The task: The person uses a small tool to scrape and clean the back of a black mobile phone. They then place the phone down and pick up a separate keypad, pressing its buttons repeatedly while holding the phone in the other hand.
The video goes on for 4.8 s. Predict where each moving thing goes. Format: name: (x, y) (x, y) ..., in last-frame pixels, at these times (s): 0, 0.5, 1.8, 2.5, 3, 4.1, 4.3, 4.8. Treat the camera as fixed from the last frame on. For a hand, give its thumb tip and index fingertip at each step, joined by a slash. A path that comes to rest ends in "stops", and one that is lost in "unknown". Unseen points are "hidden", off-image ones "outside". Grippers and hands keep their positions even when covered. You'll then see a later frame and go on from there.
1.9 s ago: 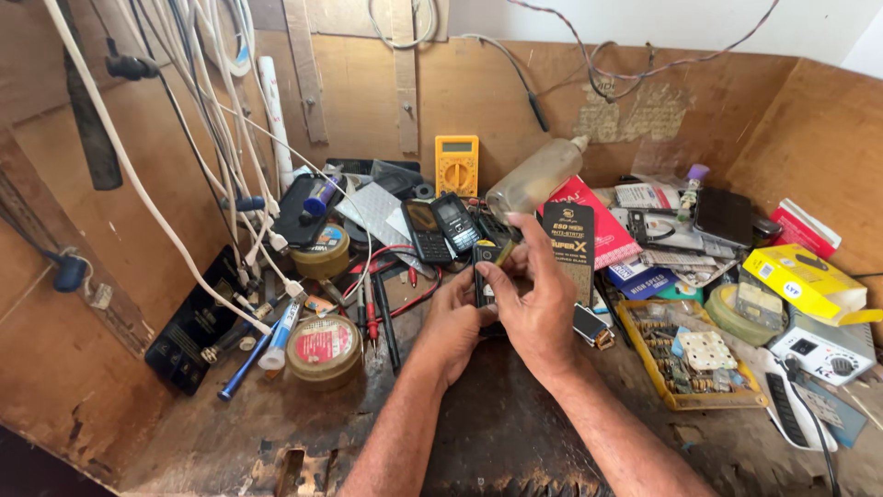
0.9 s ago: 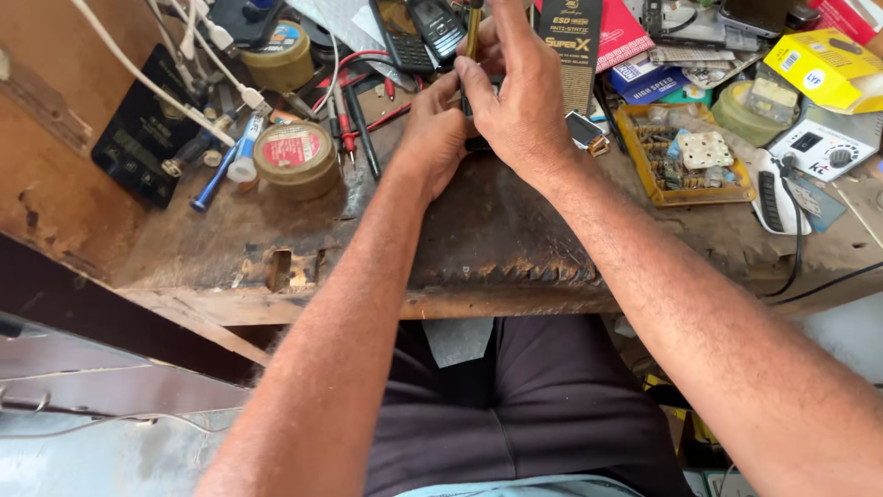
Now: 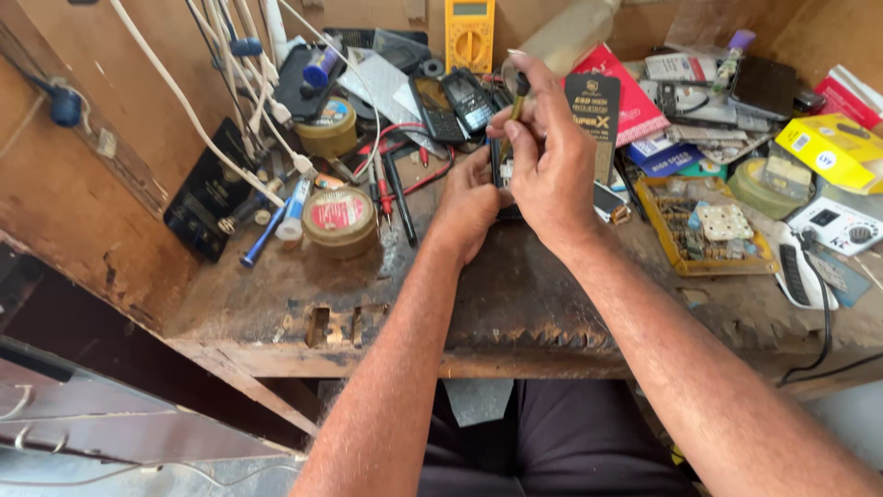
black keypad phone with open back: (505, 171) (508, 175) (511, 174) (510, 176) (503, 178) (511, 176) (512, 173) (516, 152)
small yellow-green screwdriver: (515, 113) (509, 116) (517, 106) (525, 111) (516, 119) (565, 127) (606, 129) (599, 144)
left hand: (517, 193)/(520, 148) (515, 193)/(519, 146) (517, 195)/(523, 162) (517, 194)/(521, 163) (520, 195)/(524, 164) (517, 195)/(522, 158) (518, 183)/(519, 155) (531, 160)/(502, 108)
right hand: (509, 124)/(519, 59) (490, 139)/(513, 67) (509, 119)/(519, 62) (511, 123)/(528, 57) (510, 130)/(519, 56) (552, 137)/(607, 65) (592, 142)/(657, 74) (586, 158)/(643, 97)

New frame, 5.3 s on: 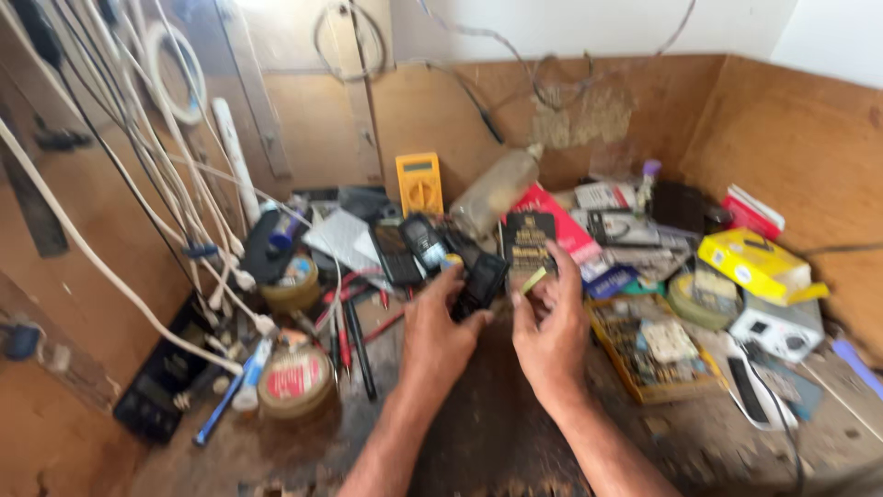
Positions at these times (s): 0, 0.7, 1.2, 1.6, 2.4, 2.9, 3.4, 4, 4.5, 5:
black keypad phone with open back: (480, 287) (454, 314) (457, 326) (459, 327) (459, 329) (464, 336) stops
small yellow-green screwdriver: (531, 282) (524, 284) (503, 239) (497, 241) (479, 246) (480, 258) stops
left hand: (488, 316)/(457, 263) (442, 289)/(439, 273) (458, 303)/(449, 273) (459, 303)/(454, 273) (459, 305)/(454, 276) (463, 311)/(459, 284) stops
right hand: (517, 293)/(553, 241) (520, 291)/(555, 241) (498, 247)/(530, 194) (493, 246)/(524, 197) (462, 261)/(487, 209) (468, 271)/(481, 219) (469, 264)/(484, 213) (472, 270)/(490, 215) (472, 258)/(487, 211) (484, 256)/(495, 208)

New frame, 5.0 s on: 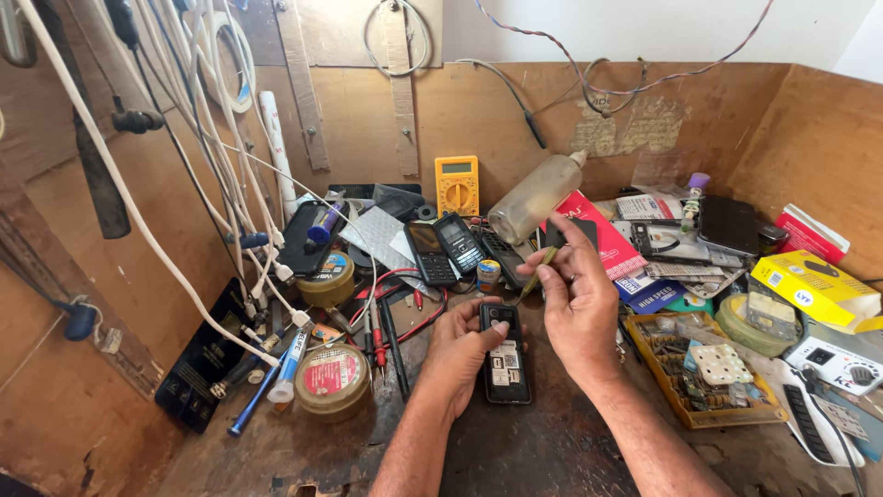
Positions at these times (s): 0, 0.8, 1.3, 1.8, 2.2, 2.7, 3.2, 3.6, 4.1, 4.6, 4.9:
black keypad phone with open back: (505, 353) (505, 350) (503, 354) (506, 351) (505, 350) (506, 351) (507, 354) (500, 347) (485, 330) (493, 333) (496, 335)
small yellow-green screwdriver: (538, 271) (547, 261) (543, 265) (549, 287) (544, 289) (541, 291) (541, 295) (543, 297) (558, 278) (563, 261) (542, 251)
left hand: (506, 326)/(502, 298) (508, 325)/(504, 297) (508, 327)/(505, 298) (508, 323)/(504, 295) (506, 324)/(501, 296) (508, 324)/(503, 297) (510, 327)/(505, 302) (501, 320)/(494, 300) (473, 295)/(480, 276) (478, 299)/(490, 270) (481, 301)/(494, 274)
right hand: (536, 266)/(551, 217) (529, 271)/(565, 216) (531, 273)/(560, 217) (526, 296)/(526, 292) (522, 300)/(527, 302) (524, 301)/(526, 301) (518, 303)/(530, 313) (522, 308)/(535, 311) (548, 283)/(538, 270) (551, 263)/(563, 249) (535, 252)/(575, 207)

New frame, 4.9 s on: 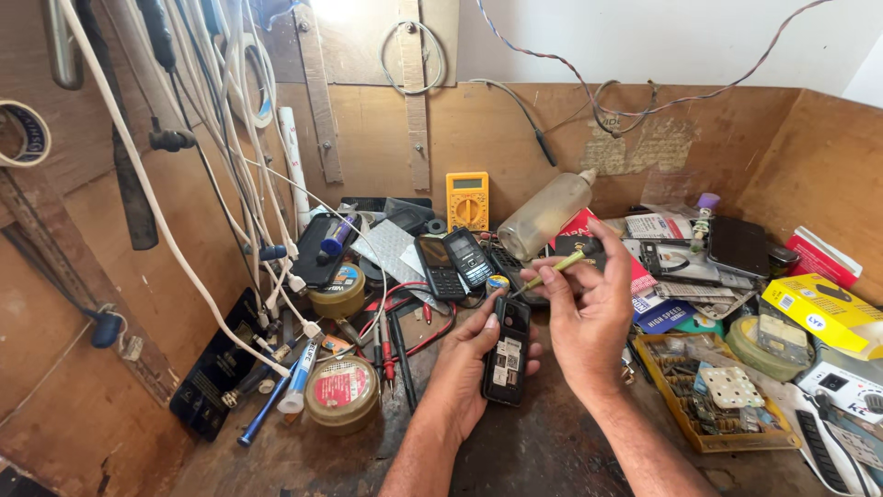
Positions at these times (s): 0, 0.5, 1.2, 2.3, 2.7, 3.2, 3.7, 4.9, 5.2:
small yellow-green screwdriver: (555, 269) (535, 272) (527, 277) (520, 273) (522, 262) (521, 260) (520, 270) (583, 295) (581, 293)
left hand: (492, 317)/(506, 290) (493, 317)/(509, 290) (495, 319)/(511, 293) (500, 319)/(512, 296) (500, 320)/(514, 295) (497, 320)/(510, 296) (497, 319)/(511, 296) (498, 309)/(509, 301) (511, 307)/(508, 297)
right hand: (547, 270)/(587, 227) (524, 274)/(557, 232) (512, 284)/(541, 232) (521, 266)/(541, 214) (520, 267)/(534, 214) (512, 267)/(532, 221) (519, 258)/(538, 213) (583, 295)/(618, 253) (574, 298)/(612, 257)

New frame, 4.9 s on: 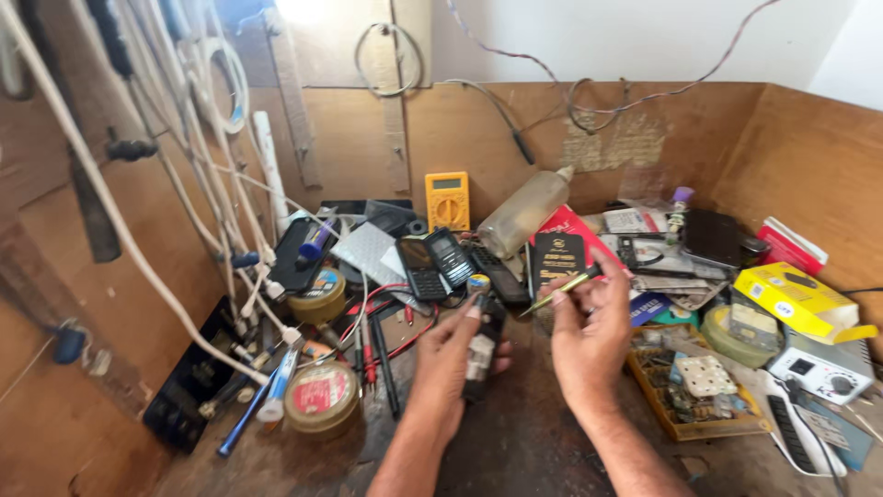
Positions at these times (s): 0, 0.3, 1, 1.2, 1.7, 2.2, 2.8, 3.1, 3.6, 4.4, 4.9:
black keypad phone with open back: (481, 348) (480, 342) (477, 327) (484, 331) (483, 335) (484, 336) (487, 334) stops
small yellow-green screwdriver: (559, 291) (558, 289) (549, 299) (543, 297) (521, 294) (520, 297) (524, 291) (526, 290) (553, 295) stops
left hand: (476, 309)/(487, 300) (488, 306)/(485, 296) (465, 299)/(483, 287) (469, 305)/(479, 287) (467, 315)/(462, 282) (468, 314)/(463, 282) (475, 315)/(468, 283) (476, 315)/(469, 283) (486, 311)/(470, 286) (488, 312)/(472, 289) (491, 308)/(474, 294)
right hand: (559, 291)/(591, 249) (551, 294)/(587, 253) (549, 295)/(576, 253) (545, 294)/(574, 252) (519, 296)/(547, 251) (515, 296)/(546, 254) (508, 290)/(545, 241) (516, 294)/(559, 241) (539, 302)/(594, 247) (531, 306)/(576, 254) (535, 305)/(580, 257)

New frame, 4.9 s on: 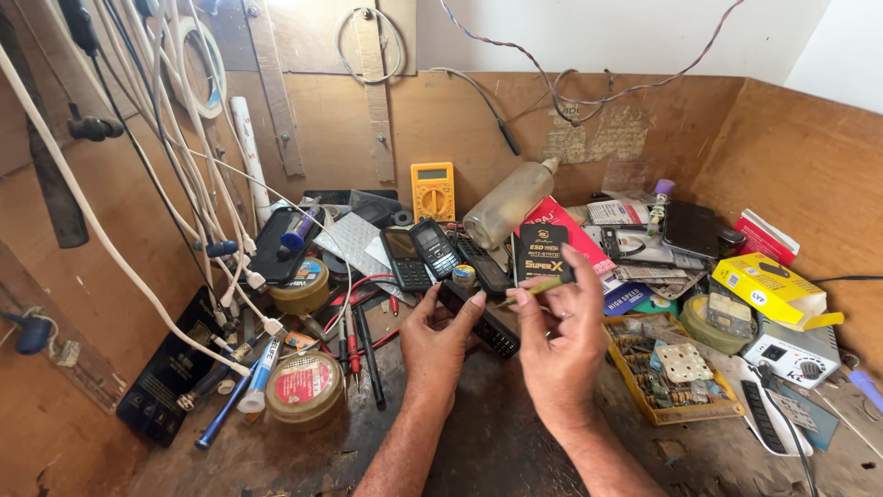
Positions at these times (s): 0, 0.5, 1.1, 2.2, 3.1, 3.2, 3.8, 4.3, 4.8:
black keypad phone with open back: (480, 319) (477, 317) (443, 311) (445, 316) (449, 315) (453, 314) (456, 319) stops
small yellow-green screwdriver: (538, 289) (549, 289) (548, 291) (535, 290) (574, 279) (607, 298) (629, 351) stops
left hand: (479, 298)/(462, 285) (471, 295)/(448, 277) (419, 288)/(434, 293) (427, 288)/(444, 298) (447, 298)/(446, 288) (452, 300)/(443, 289) (464, 304)/(433, 274) (470, 305)/(440, 271) (474, 305)/(445, 268)
right hand: (522, 293)/(566, 246) (538, 294)/(587, 249) (526, 297)/(531, 294) (508, 302)/(513, 296) (557, 315)/(576, 323) (599, 331)/(624, 325) (506, 354)/(500, 336) (494, 354)/(487, 332) (496, 356)/(489, 337)

